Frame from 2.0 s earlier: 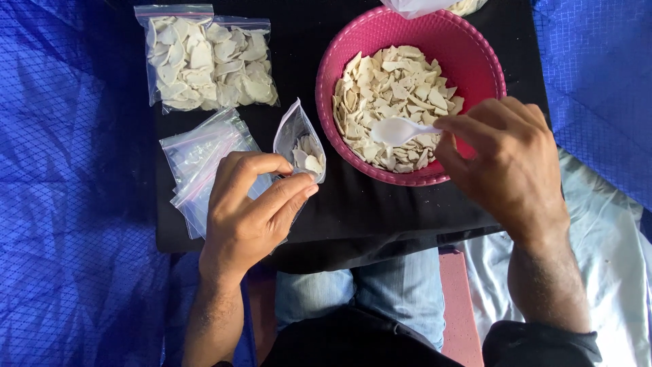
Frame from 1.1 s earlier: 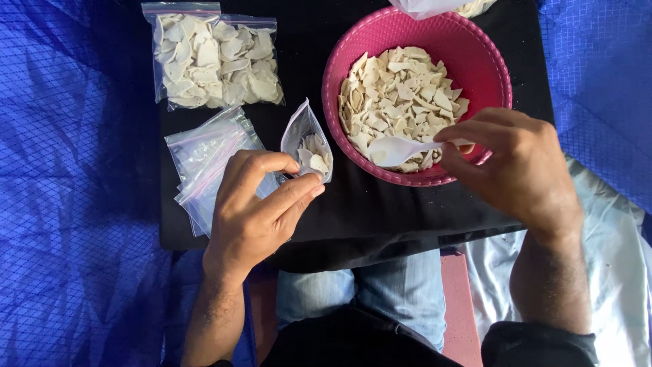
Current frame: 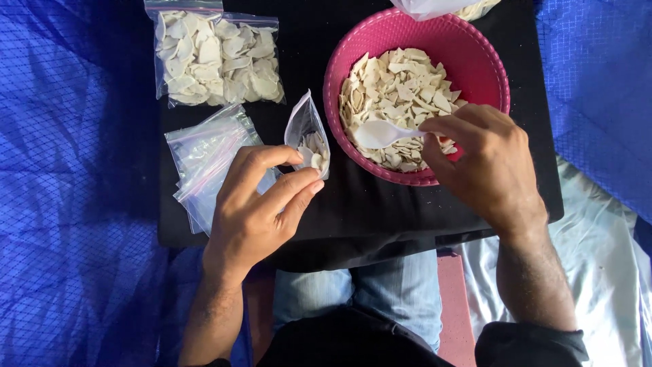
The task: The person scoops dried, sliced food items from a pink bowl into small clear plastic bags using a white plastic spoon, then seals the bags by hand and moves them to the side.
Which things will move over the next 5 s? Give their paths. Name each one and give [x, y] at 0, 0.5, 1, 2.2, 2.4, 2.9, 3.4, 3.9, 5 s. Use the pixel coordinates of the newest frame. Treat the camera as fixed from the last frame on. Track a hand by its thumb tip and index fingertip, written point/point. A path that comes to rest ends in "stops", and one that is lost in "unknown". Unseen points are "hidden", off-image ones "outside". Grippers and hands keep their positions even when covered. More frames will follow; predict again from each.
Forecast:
white plastic spoon: [389, 134] [378, 127] [384, 138] [402, 125] [397, 123] [404, 122] [378, 105] [406, 124] [366, 203]
small clear zip bag: [308, 140] [309, 141] [310, 143] [301, 152] [299, 149] [309, 157] [317, 165] [303, 162] [320, 173]
left hand: [318, 177]/[314, 174] [321, 179]/[318, 173] [321, 181]/[320, 177] [278, 150]/[280, 147] [294, 152]/[277, 149] [302, 167]/[289, 161] [319, 183]/[311, 181] [285, 171]/[280, 167] [307, 201]/[306, 194]
right hand: [429, 133]/[425, 128] [411, 133]/[408, 127] [426, 142]/[418, 135] [439, 124]/[436, 119] [431, 127]/[427, 119] [443, 126]/[442, 117] [436, 118]/[432, 107] [450, 128]/[446, 120] [397, 212]/[394, 214]

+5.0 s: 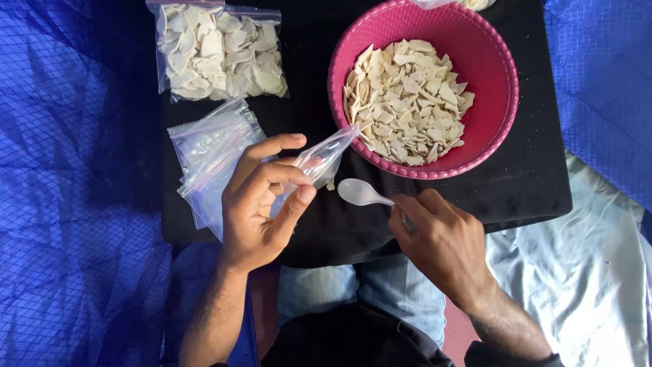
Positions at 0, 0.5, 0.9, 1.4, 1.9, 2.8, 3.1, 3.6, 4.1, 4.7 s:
white plastic spoon: [369, 195] [345, 188] [347, 187] [351, 183] [353, 183] [346, 200] [334, 189] [342, 182] [322, 171] [327, 166]
small clear zip bag: [322, 161] [313, 158] [288, 148] [316, 154] [312, 148] [291, 151] [303, 158] [267, 141] [279, 142] [261, 122]
small dried food piece: [330, 186] [325, 180] [322, 176] [328, 173] [334, 171] [303, 195] [297, 186] [286, 172] [282, 168] [278, 163]
left hand: [309, 190]/[308, 184] [293, 186]/[293, 177] [272, 168]/[273, 162] [305, 174]/[305, 166] [297, 164]/[296, 153] [281, 180]/[278, 174] [290, 190]/[289, 185] [255, 168]/[255, 162] [261, 163]/[261, 157] [254, 139]/[255, 130]
right hand: [399, 203]/[397, 205] [376, 200]/[374, 192] [379, 199]/[378, 194] [381, 194]/[383, 200] [382, 198]/[384, 193] [375, 212]/[382, 216] [364, 200]/[364, 194] [372, 195]/[373, 193] [351, 186]/[351, 180] [353, 179]/[363, 191]

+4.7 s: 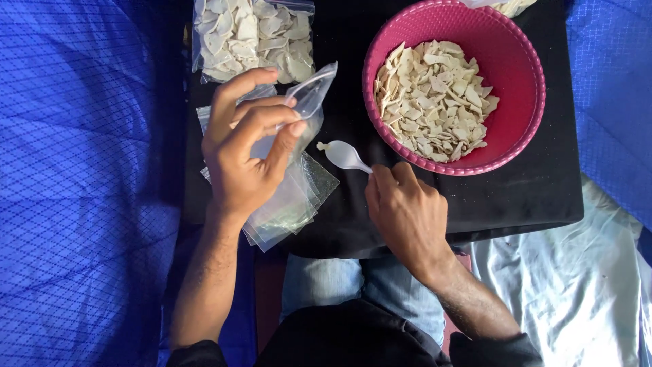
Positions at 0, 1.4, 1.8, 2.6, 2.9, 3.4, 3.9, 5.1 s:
white plastic spoon: [350, 159] [391, 108] [382, 143] [424, 177] [398, 197] [350, 150] [352, 169] [357, 179]
small clear zip bag: [307, 106] [341, 152] [357, 174] [360, 160] [357, 151] [298, 113] [295, 128] [317, 124]
left hand: [299, 121]/[299, 113] [327, 158]/[323, 149] [311, 155]/[309, 139] [365, 229]/[353, 183] [363, 216]/[352, 167] [318, 172]/[308, 130] [321, 175]/[315, 143] [323, 183]/[300, 113]
right hand: [375, 174]/[384, 185] [443, 136]/[441, 129] [366, 221]/[362, 182] [376, 215]/[399, 228] [374, 206]/[386, 204] [339, 162]/[344, 152] [331, 162]/[332, 143] [332, 168]/[340, 168]

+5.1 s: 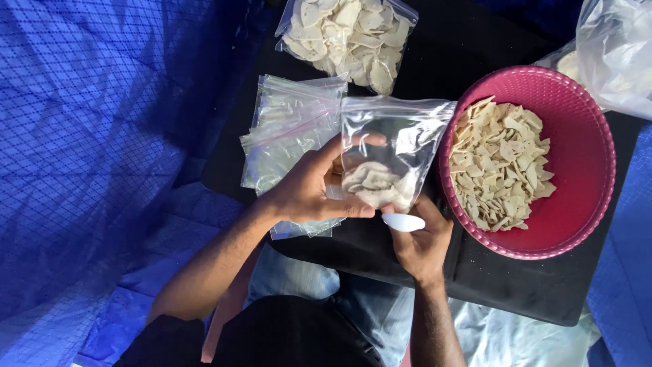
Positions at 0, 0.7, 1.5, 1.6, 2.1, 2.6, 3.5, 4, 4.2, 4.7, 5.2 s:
white plastic spoon: [403, 222] [419, 219] [412, 228] [411, 228] [410, 228] [406, 229] [418, 292] [578, 331] [615, 311] [595, 330] [464, 327]
small clear zip bag: [389, 153] [397, 153] [407, 161] [407, 159] [393, 136] [377, 146] [461, 192] [505, 218] [524, 223] [518, 229] [447, 226]
left hand: [375, 218]/[380, 138] [367, 209]/[378, 135] [376, 219]/[388, 140] [376, 213]/[385, 140] [366, 194]/[361, 112] [372, 211]/[377, 126] [434, 268]/[456, 169] [511, 251]/[508, 151] [535, 239]/[523, 193] [514, 239]/[518, 217] [390, 247]/[401, 229]
right hand: [382, 201]/[388, 203] [386, 206]/[395, 202] [390, 205]/[393, 221] [389, 204]/[392, 214] [378, 212]/[394, 196] [392, 204]/[388, 208] [427, 252]/[424, 273] [517, 273]/[481, 268] [548, 260]/[501, 255] [526, 260]/[521, 273] [446, 254]/[454, 243]

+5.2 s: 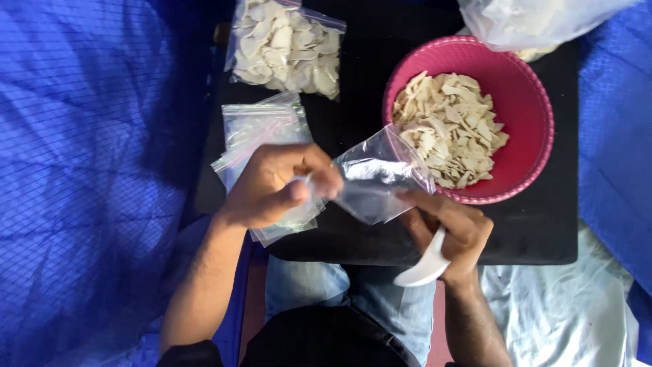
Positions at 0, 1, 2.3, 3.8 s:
white plastic spoon: [428, 264] [318, 177] [331, 222] [317, 141]
small clear zip bag: [380, 176] [210, 182] [224, 222] [230, 210]
bunch of empty clear zip bags: [253, 154] [253, 154] [245, 206] [253, 187]
left hand: [312, 190]/[340, 187] [230, 220]/[204, 185] [238, 225]/[229, 188] [210, 196]/[219, 192]
right hand: [400, 207]/[401, 194] [329, 176]/[321, 158] [263, 210]/[270, 214] [282, 168]/[283, 168]

